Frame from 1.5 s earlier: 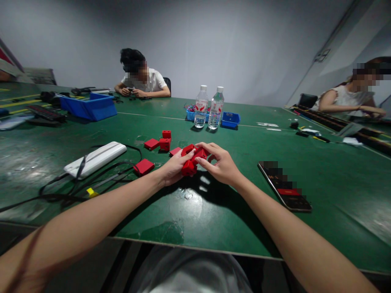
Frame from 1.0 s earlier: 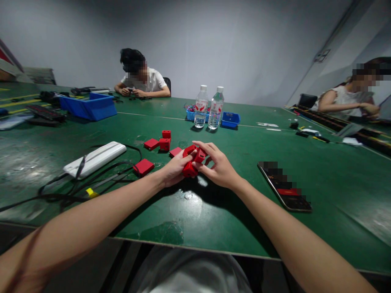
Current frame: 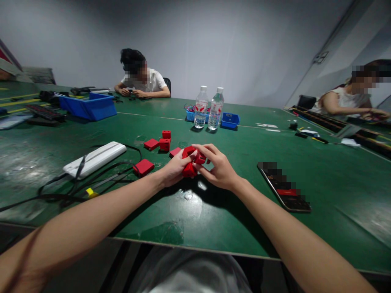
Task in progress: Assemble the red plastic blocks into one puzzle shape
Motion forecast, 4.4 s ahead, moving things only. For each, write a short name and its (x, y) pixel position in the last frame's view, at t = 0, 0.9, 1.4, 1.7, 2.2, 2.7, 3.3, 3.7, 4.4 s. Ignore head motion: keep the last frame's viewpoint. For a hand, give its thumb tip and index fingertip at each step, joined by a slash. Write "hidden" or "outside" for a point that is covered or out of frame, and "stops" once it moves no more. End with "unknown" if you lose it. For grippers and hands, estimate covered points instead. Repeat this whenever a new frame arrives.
left hand: (199, 154)/(199, 153) (199, 153)/(201, 153) (195, 149)/(198, 150) (199, 151)/(199, 152) (198, 151)/(200, 153) (199, 151)/(200, 153) (200, 154)/(202, 156) (198, 152)/(202, 156) (194, 146)/(196, 148)

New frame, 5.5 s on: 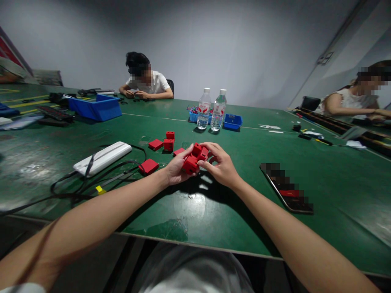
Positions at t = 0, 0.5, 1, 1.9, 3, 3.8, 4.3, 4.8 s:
left hand: (194, 145)/(204, 154) (192, 143)/(202, 151) (193, 143)/(201, 151) (192, 148)/(200, 156) (198, 152)/(202, 161) (200, 154)/(202, 161) stops
right hand: (198, 162)/(198, 146) (200, 163)/(198, 144) (201, 165)/(197, 144) (203, 167)/(197, 147) (207, 165)/(199, 157) (207, 165)/(200, 158) (207, 166)/(200, 159) (207, 167)/(202, 162)

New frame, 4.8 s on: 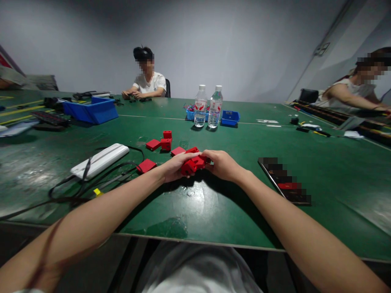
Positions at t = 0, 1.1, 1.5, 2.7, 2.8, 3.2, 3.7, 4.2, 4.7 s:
red block puzzle assembly: (193, 164) (190, 156) (191, 158) (196, 159) (197, 158) (197, 157) (196, 156) (194, 155) (195, 158)
left hand: (198, 155)/(200, 159) (186, 142)/(195, 148) (192, 145)/(197, 151) (197, 149)/(201, 147) (201, 154)/(202, 146) (203, 161)/(199, 147) (202, 161)/(198, 147) (203, 166)/(198, 145) (201, 175)/(198, 148)
right hand: (204, 165)/(199, 160) (197, 167)/(193, 141) (197, 162)/(191, 146) (200, 156)/(197, 148) (201, 154)/(199, 147) (201, 154)/(199, 149) (201, 154)/(198, 150) (199, 158)/(193, 145) (198, 160)/(194, 151)

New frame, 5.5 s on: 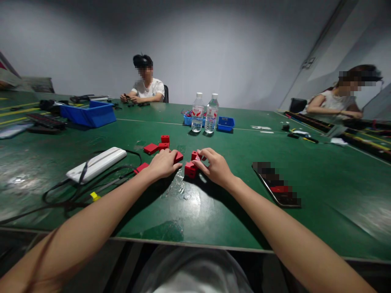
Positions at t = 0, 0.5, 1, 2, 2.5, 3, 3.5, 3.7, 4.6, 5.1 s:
flat red plastic block: (178, 156) (183, 146) (190, 148) (188, 154) stops
flat red plastic block: hidden hidden hidden hidden (212, 146) (200, 156) (201, 156) (199, 156) hidden hidden
left hand: (182, 163)/(177, 156) (185, 147)/(181, 145) (191, 150)/(187, 146) (192, 156)/(188, 152) stops
right hand: (195, 162)/(197, 158) (195, 162)/(194, 154) (196, 159)/(195, 151) (196, 160)/(193, 152) (215, 139)/(216, 143) (195, 160)/(197, 152) (197, 159)/(196, 152) (196, 159)/(195, 149) (192, 163)/(190, 150) (193, 163)/(191, 152)

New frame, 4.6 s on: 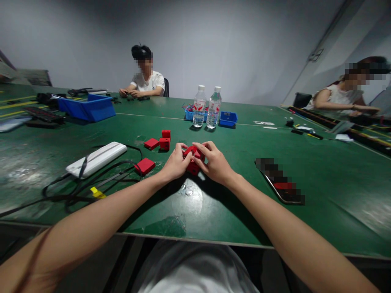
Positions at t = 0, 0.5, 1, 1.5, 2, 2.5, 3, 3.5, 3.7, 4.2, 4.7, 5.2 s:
red block puzzle assembly: (194, 164) (194, 164) (194, 165) (196, 164) (196, 159) (192, 151) (184, 149) (179, 141) (176, 142) (180, 148) (188, 155) (191, 154)
flat red plastic block: (189, 151) (189, 151) (188, 145) (197, 145) (212, 137) (211, 138) (205, 142) (207, 142) (212, 144) (211, 143) (209, 150) (205, 151)
left hand: (191, 152)/(188, 149) (193, 152)/(188, 149) (190, 147)/(184, 143) (198, 153)/(192, 139) (203, 174)/(200, 152) (192, 148)/(185, 157) (184, 146)/(188, 144) (173, 133)/(186, 135) (167, 136)/(185, 133) (174, 131)/(188, 142) (189, 142)/(193, 152) (199, 151)/(195, 145)
right hand: (194, 159)/(192, 145) (194, 158)/(193, 147) (196, 157)/(193, 144) (201, 147)/(199, 140) (212, 139)/(215, 139) (211, 143)/(214, 137) (208, 141)/(207, 140) (207, 148)/(212, 136) (210, 140)/(213, 136) (207, 147)/(209, 138) (207, 143)/(208, 138) (199, 150)/(200, 148)

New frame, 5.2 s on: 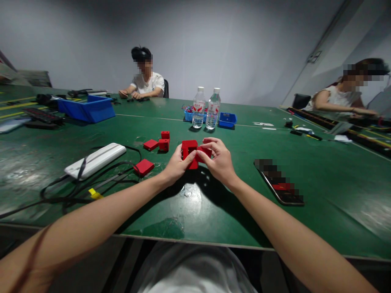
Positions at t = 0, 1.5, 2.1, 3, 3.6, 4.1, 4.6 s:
flat red plastic block: (204, 152) (197, 159) stops
left hand: (198, 152)/(194, 146) (195, 151)/(192, 152) (196, 150)/(193, 153) stops
right hand: (198, 151)/(199, 149) (192, 166)/(195, 153) stops

